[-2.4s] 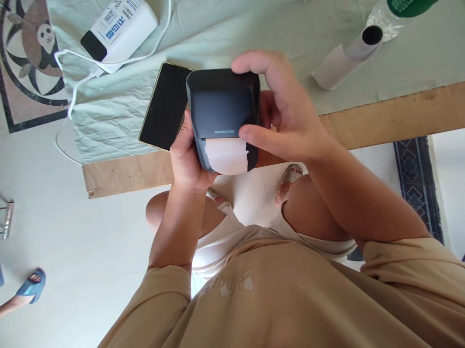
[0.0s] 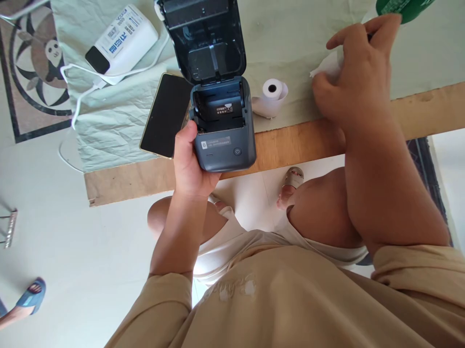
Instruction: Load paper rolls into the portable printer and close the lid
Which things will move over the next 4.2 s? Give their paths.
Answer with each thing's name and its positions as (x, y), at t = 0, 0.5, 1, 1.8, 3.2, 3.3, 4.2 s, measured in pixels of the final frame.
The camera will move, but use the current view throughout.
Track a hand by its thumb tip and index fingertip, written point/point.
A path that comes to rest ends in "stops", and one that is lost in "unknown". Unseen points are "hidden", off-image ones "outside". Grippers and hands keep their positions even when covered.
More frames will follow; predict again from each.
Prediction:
dark portable label printer: (220, 108) (222, 108) (222, 109) (231, 110) (231, 130) (231, 131) (228, 127)
white paper roll with wide black core: (333, 64) (337, 63) (346, 52) (232, 113) (234, 169) (234, 170) (227, 161)
left hand: (183, 110)/(217, 114) (183, 107)/(219, 112) (176, 112)/(219, 114) (214, 125)/(218, 112) (204, 134)/(222, 127) (206, 135)/(222, 128) (186, 114)/(221, 127)
right hand: (323, 90)/(329, 43) (326, 86)/(331, 43) (336, 50)/(339, 29) (246, 117)/(244, 123) (234, 147)/(228, 91) (235, 148)/(231, 92) (242, 147)/(228, 93)

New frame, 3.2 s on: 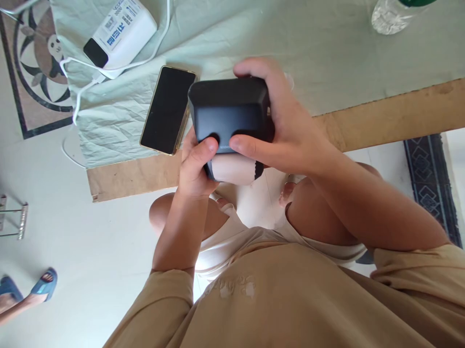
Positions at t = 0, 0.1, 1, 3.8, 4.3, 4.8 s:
dark portable label printer: (232, 126) (231, 127) (228, 122) (221, 103) stops
white paper roll with wide black core: (234, 167) (234, 168) (226, 159) (342, 39) stops
left hand: (203, 130)/(223, 123) (205, 131)/(222, 124) (184, 109)/(222, 123) (187, 108)/(219, 105) (185, 107)/(221, 106) (186, 106)/(222, 107)
right hand: (234, 144)/(228, 83) (235, 144)/(231, 85) (243, 144)/(228, 86) unknown

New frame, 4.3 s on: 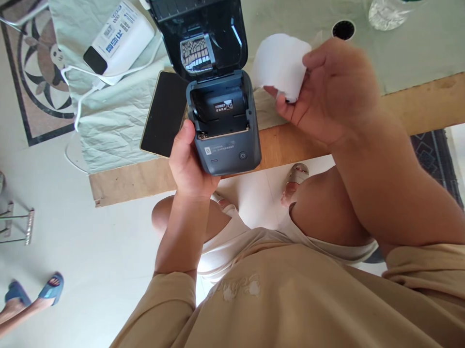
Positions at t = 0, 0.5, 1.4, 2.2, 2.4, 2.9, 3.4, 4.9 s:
dark portable label printer: (220, 106) (220, 107) (231, 109) (225, 109) (236, 109) (237, 122) (232, 128) (236, 127)
white paper roll with narrow core: (285, 70) (289, 73) (276, 57) (227, 124) (238, 127) (243, 153) (241, 164) (245, 160)
left hand: (183, 112)/(219, 109) (184, 110)/(220, 110) (208, 119)/(226, 118) (217, 128)/(223, 118) (235, 144)/(226, 114) (234, 155)/(217, 109) (217, 131)/(223, 118) (195, 111)/(228, 115)
right hand: (292, 75)/(283, 51) (287, 69)/(289, 53) (266, 94)/(286, 76) (239, 158)/(245, 153) (267, 87)/(267, 33) (248, 132)/(250, 125) (243, 140)/(237, 85) (246, 139)/(239, 82)

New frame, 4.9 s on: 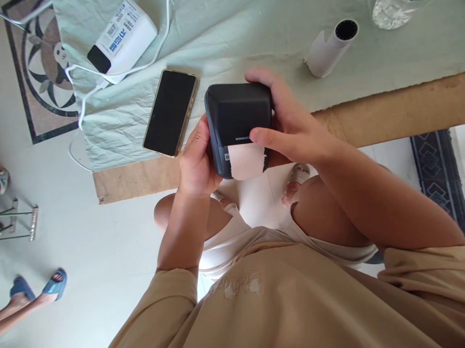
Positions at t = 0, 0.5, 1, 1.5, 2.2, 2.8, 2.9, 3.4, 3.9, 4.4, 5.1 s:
dark portable label printer: (238, 126) (243, 127) (247, 111) (257, 113) (229, 107) (229, 105) (228, 103) (230, 102) (235, 105) (236, 110) (242, 120)
white paper roll with narrow core: (246, 159) (246, 159) (249, 120) (262, 131) (318, 43) (287, 84) stops
white paper roll with wide black core: (331, 48) (331, 48) (331, 48) (331, 48) (331, 48) (331, 48) (331, 48) (352, 23) (324, 25) (239, 109) (253, 131)
left hand: (198, 109)/(230, 113) (199, 114)/(230, 120) (229, 131)/(239, 119) (235, 136)/(236, 129) (202, 115)/(225, 124) (199, 115)/(223, 119) (200, 117)/(224, 119) (206, 119)/(224, 117) (215, 118)/(229, 117) (220, 125)/(231, 119) (238, 140)/(233, 114)
right hand: (248, 138)/(242, 81) (251, 144)/(249, 71) (263, 115)/(257, 110) (270, 138)/(246, 112) (306, 72)/(304, 32) (300, 100)/(281, 57) (333, 72)/(325, 12) (343, 51)/outside (306, 90)/outside (264, 115)/(246, 122) (258, 159)/(253, 153)

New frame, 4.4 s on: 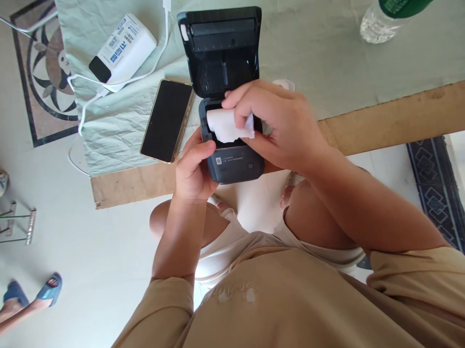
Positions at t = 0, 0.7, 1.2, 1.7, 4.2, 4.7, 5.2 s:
dark portable label printer: (229, 121) (235, 130) hidden hidden (224, 145) (225, 140) (224, 144)
white paper roll with wide black core: (230, 123) (242, 141) (246, 157) (239, 166) (228, 181) stops
left hand: (213, 135)/(224, 129) (230, 150)/(227, 124) unknown
right hand: (256, 126)/(238, 133) (251, 168)/(246, 162) (266, 153)/(251, 152) (260, 161)/(246, 142) (222, 151)/(224, 102) unknown

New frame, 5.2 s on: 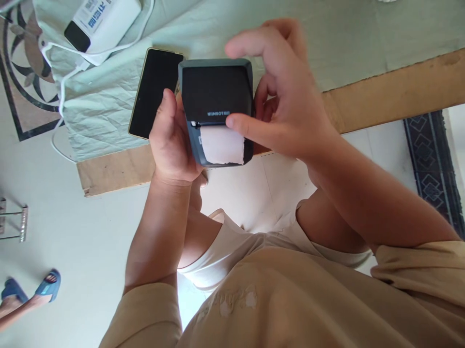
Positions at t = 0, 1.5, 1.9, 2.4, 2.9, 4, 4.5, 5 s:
dark portable label printer: (217, 110) (224, 97) (224, 93) (223, 98) (221, 105) (223, 103) (226, 112) (226, 114)
white paper roll with narrow core: (280, 62) (280, 62) (280, 62) (279, 59) (231, 85) (227, 119) (232, 143) (231, 150)
white paper roll with wide black core: (222, 143) hidden (346, 40) stops

